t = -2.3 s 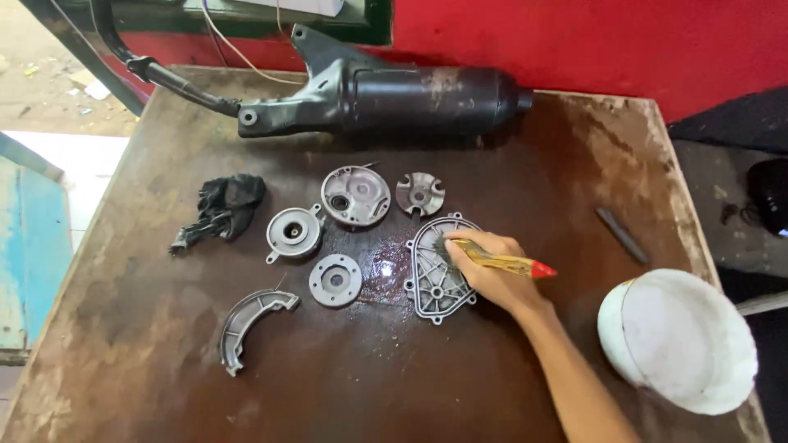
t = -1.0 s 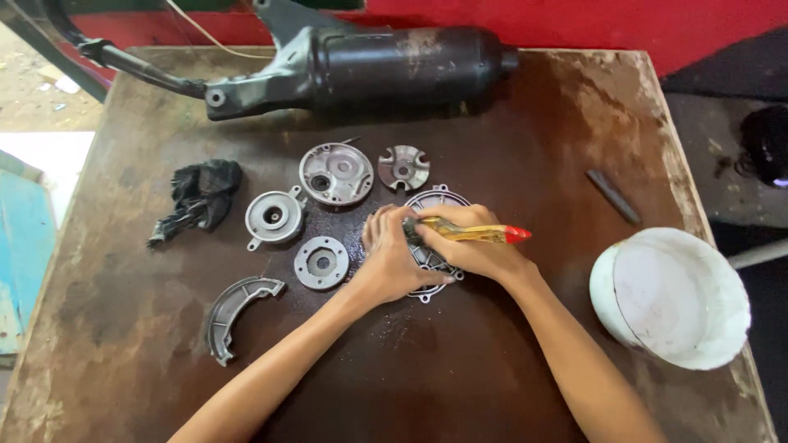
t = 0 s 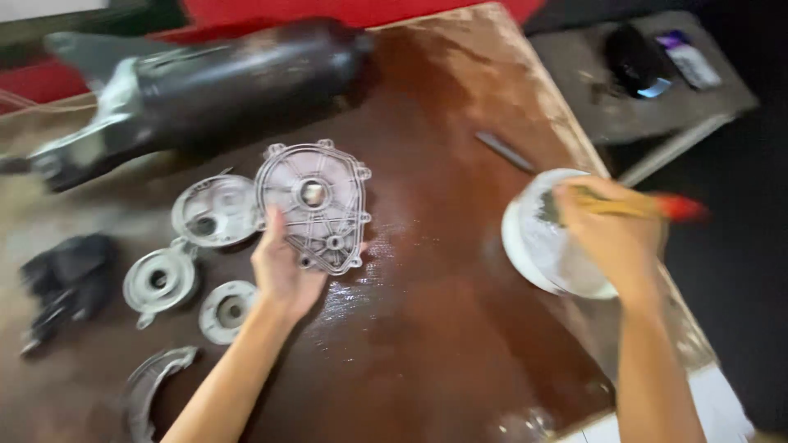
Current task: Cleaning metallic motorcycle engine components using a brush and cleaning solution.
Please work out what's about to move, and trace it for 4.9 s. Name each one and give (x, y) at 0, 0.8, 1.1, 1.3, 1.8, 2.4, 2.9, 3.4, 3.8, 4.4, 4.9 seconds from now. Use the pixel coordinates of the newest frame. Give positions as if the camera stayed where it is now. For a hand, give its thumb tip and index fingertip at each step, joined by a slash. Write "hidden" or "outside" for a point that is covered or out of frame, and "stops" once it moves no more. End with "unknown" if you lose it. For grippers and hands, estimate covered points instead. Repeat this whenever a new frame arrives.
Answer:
ribbed metal gearbox cover: (314, 206) (301, 198) (302, 197) (305, 200) (309, 199) (305, 204) stops
yellow brush with red tip: (622, 207) (391, 223) (393, 214) (392, 223) (395, 218) (391, 216) (393, 213) (400, 199) (393, 198) (402, 185) (394, 197)
left hand: (269, 203)/(316, 188) (242, 197)/(298, 181) (244, 194)/(301, 178) (251, 193)/(305, 179) stops
right hand: (554, 191)/(558, 189) (340, 199)/(335, 195) (340, 199)/(334, 197) (345, 198)/(340, 198) (349, 195)/(343, 190) (343, 200)/(338, 198) (344, 194)/(338, 192) (350, 185)/(343, 182) (344, 199)/(336, 198) (344, 187)/(339, 182) (339, 197)/(333, 192)

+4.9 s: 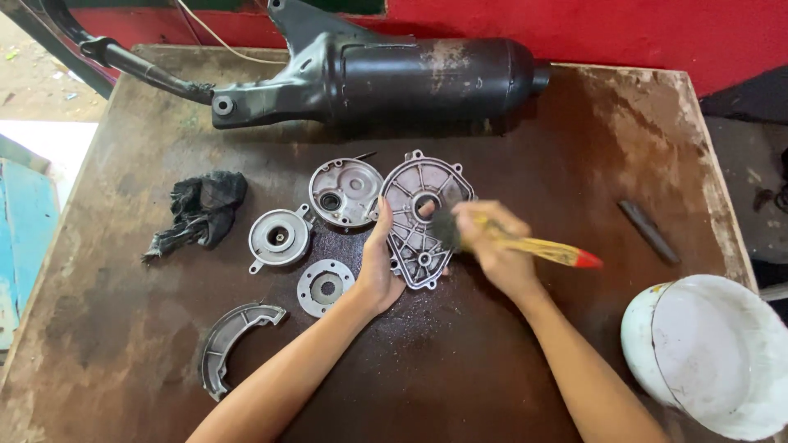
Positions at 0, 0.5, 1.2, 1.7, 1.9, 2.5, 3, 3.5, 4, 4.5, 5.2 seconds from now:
yellow brush with red tip: (515, 244) (510, 243) (494, 234) (513, 228) (525, 233) (517, 238) (514, 256) (512, 250) (527, 238) (525, 240) (510, 260)
right hand: (457, 225)/(453, 218) (457, 225)/(452, 217) (438, 200)/(434, 187) (450, 208)/(448, 196) (466, 212)/(461, 205) (466, 209)/(462, 201) (471, 218)/(468, 211) (467, 215)/(462, 209) (473, 215)/(464, 210) (465, 223)/(458, 212) (470, 219)/(480, 212)

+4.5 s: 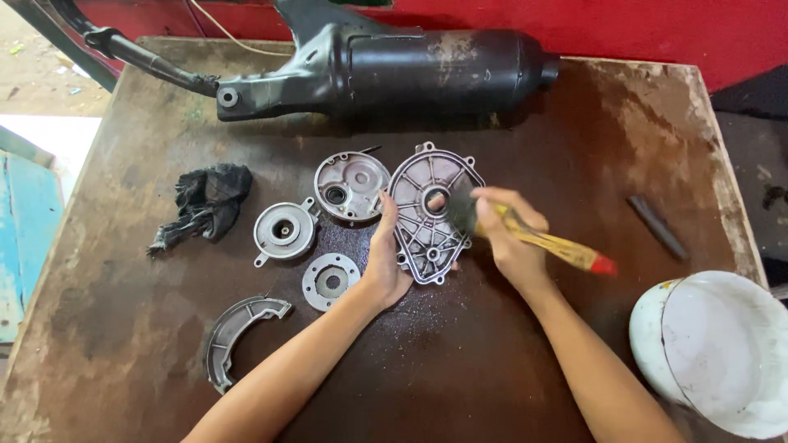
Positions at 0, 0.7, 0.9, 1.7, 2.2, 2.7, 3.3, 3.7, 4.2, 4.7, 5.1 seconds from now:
yellow brush with red tip: (529, 237) (514, 257) (520, 247) (512, 222) (514, 224) (524, 234) (527, 227) (507, 259) (511, 249) (506, 248) (498, 265)
left hand: (381, 193)/(437, 197) (381, 192)/(441, 195) (378, 192)/(437, 193) (397, 201)/(440, 200) (396, 198)/(450, 204) (380, 193)/(434, 191) (379, 193)/(425, 188) (374, 193)/(426, 187) (378, 195)/(431, 193) stops
right hand: (469, 219)/(462, 209) (474, 216)/(484, 209) (469, 216)/(477, 213) (446, 205)/(452, 194) (445, 217)/(450, 209) (470, 219)/(471, 216) (461, 218)/(462, 217) (461, 222)/(463, 221) (453, 221)/(454, 215) (442, 233)/(441, 224) (454, 234)/(454, 223)

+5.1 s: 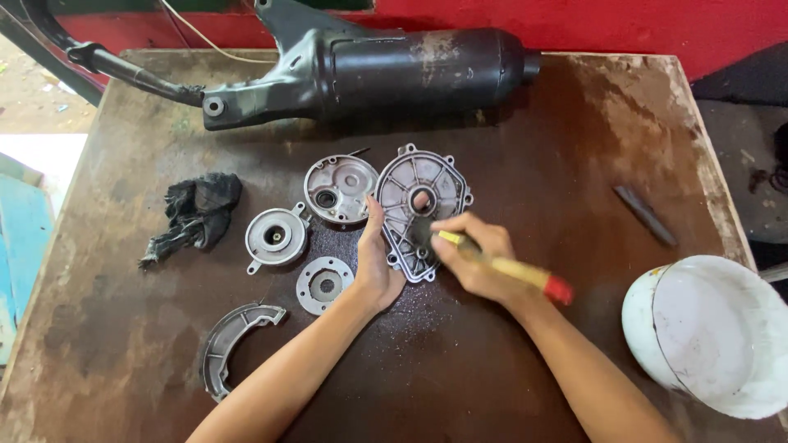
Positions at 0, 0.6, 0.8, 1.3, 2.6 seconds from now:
yellow brush with red tip: (488, 261) (504, 251) (512, 238) (525, 226) (513, 227)
right hand: (444, 231)/(443, 221) (460, 217)/(461, 212) (458, 213)/(456, 210) stops

